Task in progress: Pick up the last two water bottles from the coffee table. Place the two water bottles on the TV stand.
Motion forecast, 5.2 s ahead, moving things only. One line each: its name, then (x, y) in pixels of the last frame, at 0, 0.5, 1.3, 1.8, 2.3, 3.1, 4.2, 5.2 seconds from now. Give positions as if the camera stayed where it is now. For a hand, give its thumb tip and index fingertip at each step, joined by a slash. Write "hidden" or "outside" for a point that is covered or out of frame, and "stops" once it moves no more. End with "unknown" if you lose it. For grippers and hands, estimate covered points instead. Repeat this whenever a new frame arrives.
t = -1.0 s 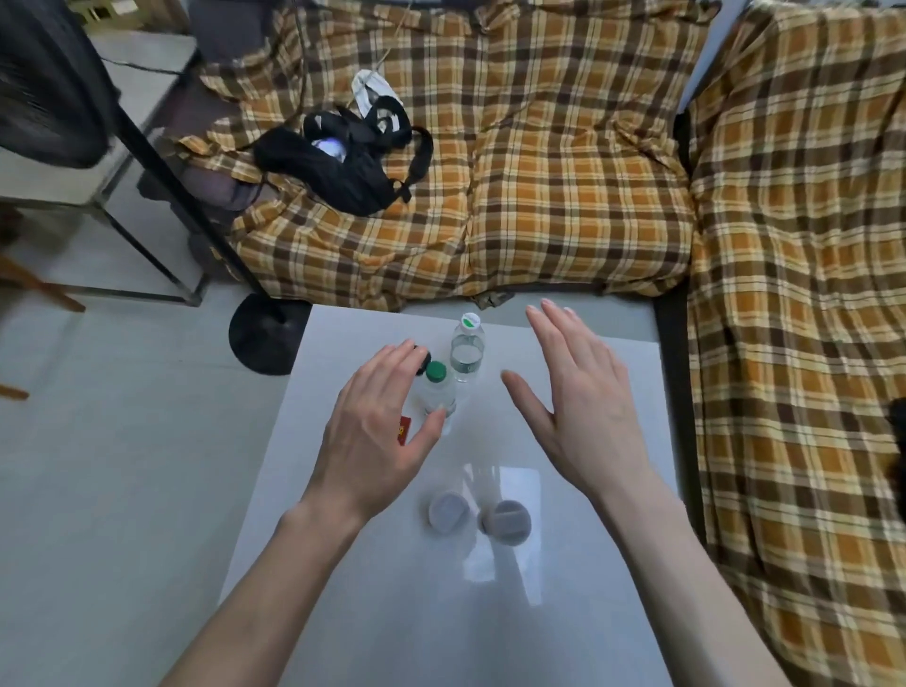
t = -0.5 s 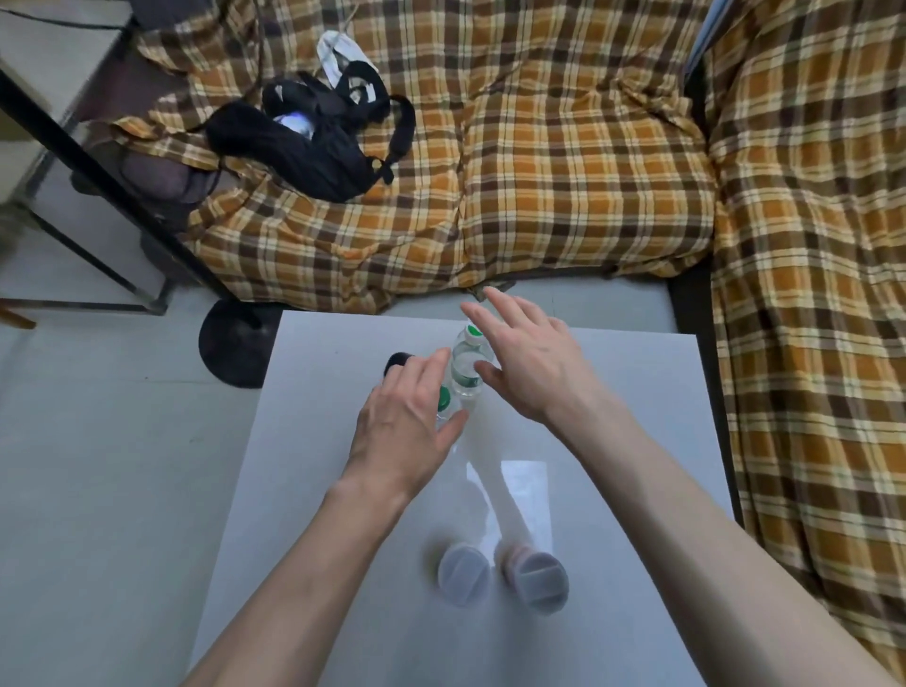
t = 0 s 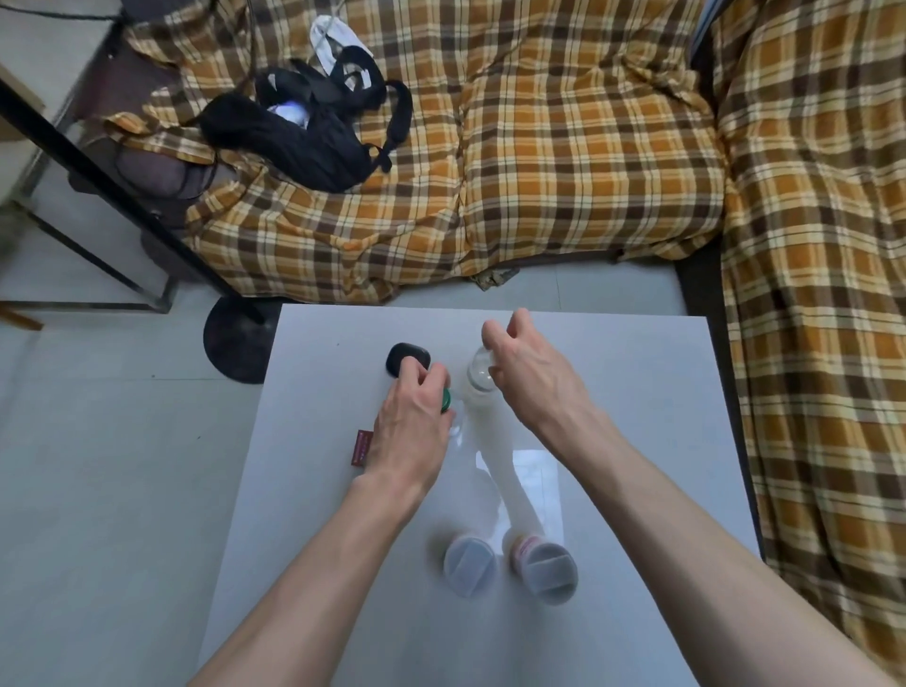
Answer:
clear water bottle with green cap: (450, 414) (459, 500) hidden hidden hidden hidden hidden hidden
clear water bottle with white and green cap: (484, 368) (594, 452) hidden hidden hidden hidden hidden hidden
left hand: (449, 409)/(441, 395) (459, 493)/(449, 467) unknown
right hand: (514, 367)/(503, 351) (613, 448)/(615, 415) unknown

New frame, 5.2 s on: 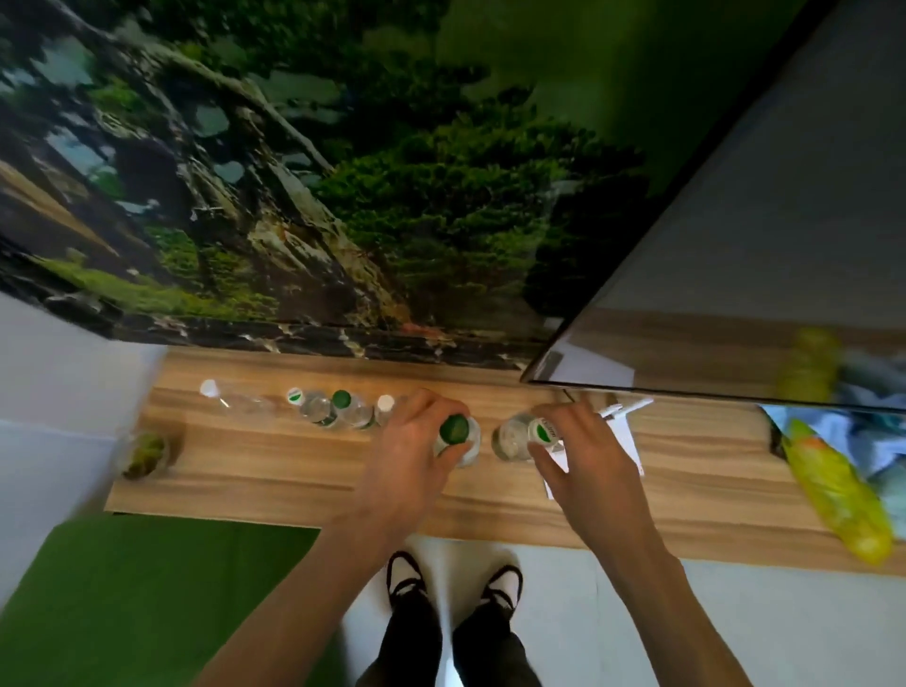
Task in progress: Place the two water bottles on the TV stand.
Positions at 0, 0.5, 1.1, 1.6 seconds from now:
clear water bottle with green cap: (460, 436) (465, 409) (458, 422) (459, 418)
clear water bottle with white and green cap: (521, 436) (500, 417) (481, 422) (484, 418)
left hand: (462, 446)/(465, 415) (465, 418)/(471, 395) (459, 428)/(466, 409) (458, 418)/(466, 399)
right hand: (531, 454)/(530, 423) (505, 430)/(505, 405) (489, 427)/(486, 405) (488, 421)/(489, 398)

